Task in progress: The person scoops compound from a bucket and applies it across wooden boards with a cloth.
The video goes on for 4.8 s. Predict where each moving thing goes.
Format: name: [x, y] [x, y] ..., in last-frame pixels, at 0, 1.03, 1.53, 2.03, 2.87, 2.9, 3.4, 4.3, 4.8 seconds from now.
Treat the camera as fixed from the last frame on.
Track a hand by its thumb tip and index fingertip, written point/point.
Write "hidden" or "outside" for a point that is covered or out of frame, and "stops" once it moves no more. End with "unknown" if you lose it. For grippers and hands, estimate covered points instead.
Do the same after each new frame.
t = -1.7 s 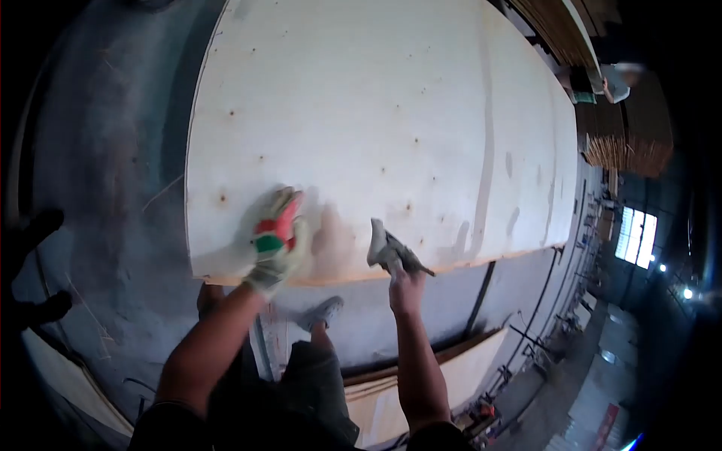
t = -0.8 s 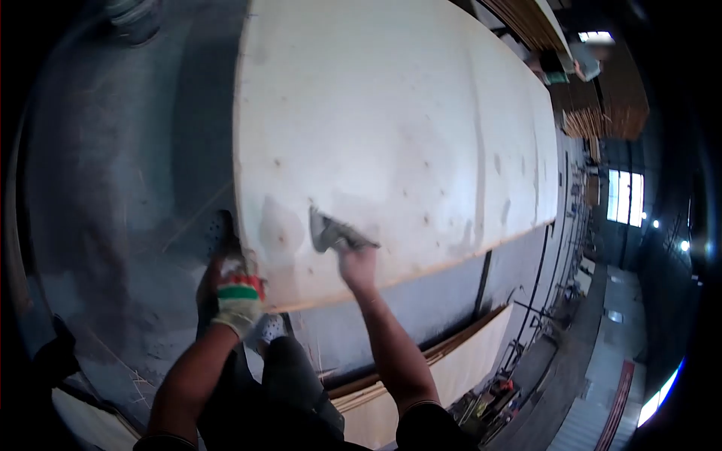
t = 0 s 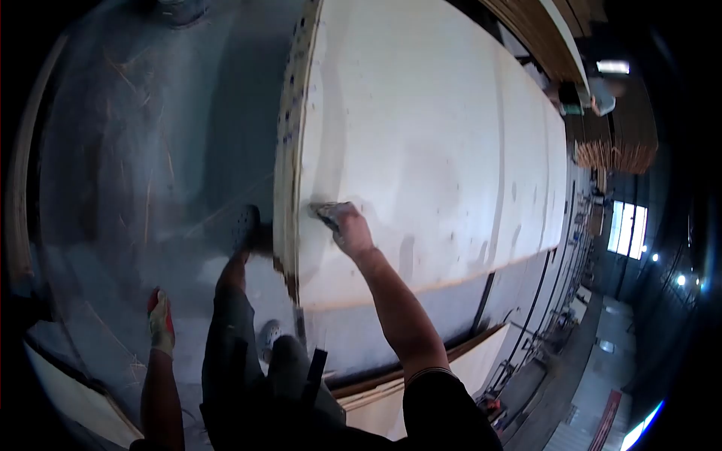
putty-covered scraper: [328, 214] [325, 310] outside outside outside outside [332, 34] outside outside
large plywood sheet: [566, 41] [566, 41] [566, 41] [566, 41] outside outside outside [511, 137] [386, 221]
left hand: [157, 294]/[162, 290] [114, 224]/[118, 224] [113, 125]/[117, 124] [224, 23]/[227, 21] outside outside outside unknown
right hand: [333, 225]/[323, 213] [320, 312]/[320, 300] outside outside outside outside [333, 26]/[332, 36] outside outside

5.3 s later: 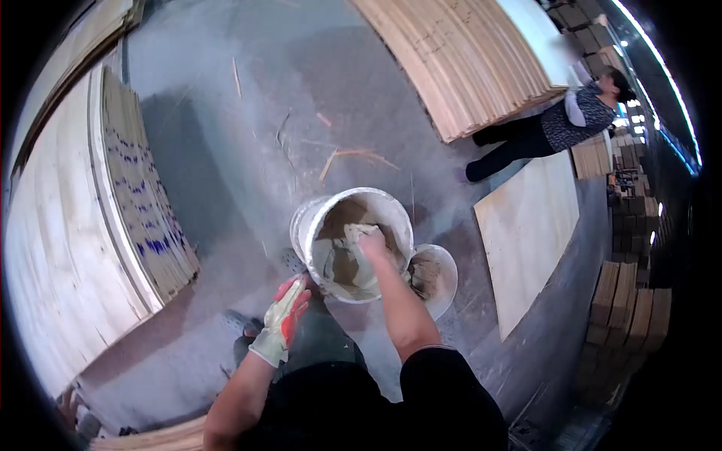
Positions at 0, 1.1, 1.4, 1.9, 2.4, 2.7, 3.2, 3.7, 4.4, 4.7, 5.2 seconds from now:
putty-covered scraper: [358, 236] hidden hidden outside hidden hidden hidden hidden hidden hidden hidden
left hand: [293, 290]/[294, 279] outside outside outside outside outside unknown

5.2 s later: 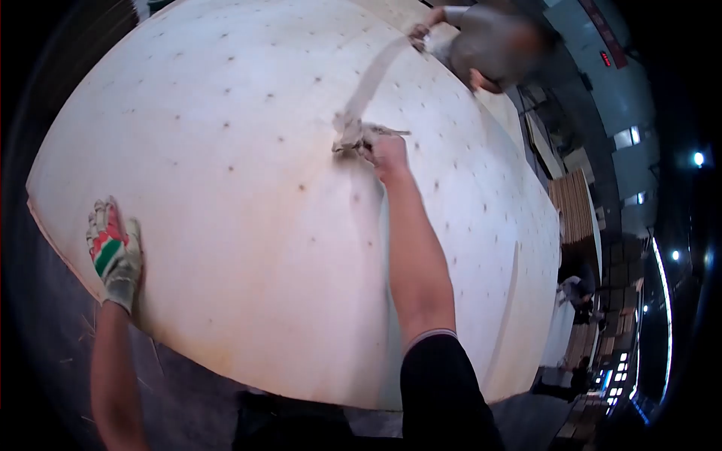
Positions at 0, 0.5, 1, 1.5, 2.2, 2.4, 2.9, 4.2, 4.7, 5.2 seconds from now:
putty-covered scraper: [358, 138] [278, 248] [153, 279] [173, 194] [243, 340] [250, 364] hidden hidden outside outside
left hand: [127, 223]/[109, 201] [113, 234]/[94, 207] [41, 164]/[36, 149] [42, 159]/[39, 141] [35, 154]/[37, 140] [26, 163]/[29, 148] unknown
right hand: [377, 136]/[375, 137] [292, 257]/[283, 243] [147, 281]/[160, 273] [173, 205]/[175, 191] [244, 346]/[256, 347] [238, 358]/[258, 351] unknown

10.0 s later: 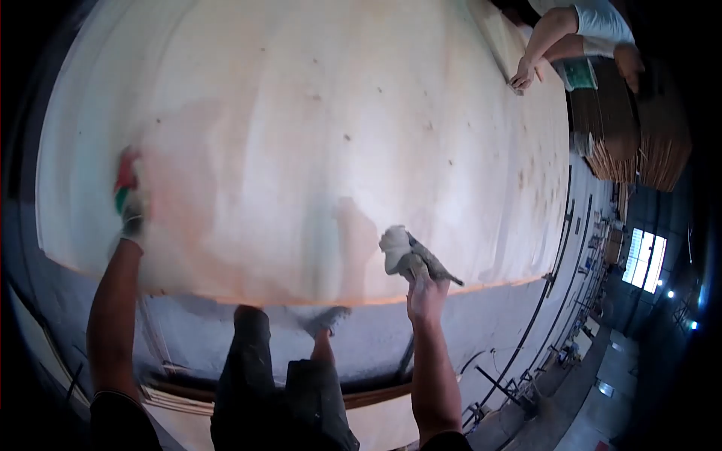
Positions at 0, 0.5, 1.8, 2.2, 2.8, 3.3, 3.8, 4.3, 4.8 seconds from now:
putty-covered scraper: [408, 255] [264, 39] [215, 285] [151, 303] hidden [33, 127] [32, 273] hidden hidden
left hand: [136, 168]/[136, 157] [85, 170]/[70, 170] [40, 215]/[35, 206] [42, 210]/[36, 200] [23, 216]/[23, 201] unknown
right hand: [415, 256]/[412, 243] [269, 31]/[278, 30] [216, 286]/[223, 277] [157, 315]/[158, 304] unknown

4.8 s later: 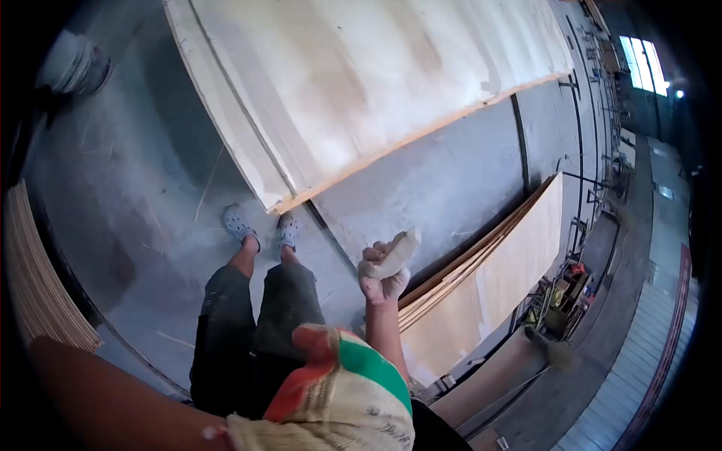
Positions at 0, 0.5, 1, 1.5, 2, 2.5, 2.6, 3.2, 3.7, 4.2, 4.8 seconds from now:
putty-covered scraper: [391, 257] [423, 299] [327, 147] [362, 112] [320, 142] [318, 145] [314, 148] [329, 140] [321, 141] [345, 132] [276, 131]
left hand: [358, 377]/[367, 367] [352, 321]/[358, 306] [158, 252]/[160, 239] [340, 209]/[340, 200] [345, 158]/[342, 151] [343, 155]/[340, 148] [343, 158]/[338, 150] [335, 169]/[330, 165] [303, 169]/[295, 166] [243, 267]/[246, 265] [249, 311]/[241, 311]
right hand: [403, 263]/[400, 239] [435, 301]/[429, 282] [332, 152]/[333, 135] [382, 114]/[373, 102] [333, 149]/[314, 150] [330, 152]/[312, 152] [326, 154]/[308, 156] [332, 150]/[319, 147] [324, 155]/[311, 149] [360, 132]/[351, 130] [284, 133]/[265, 128]

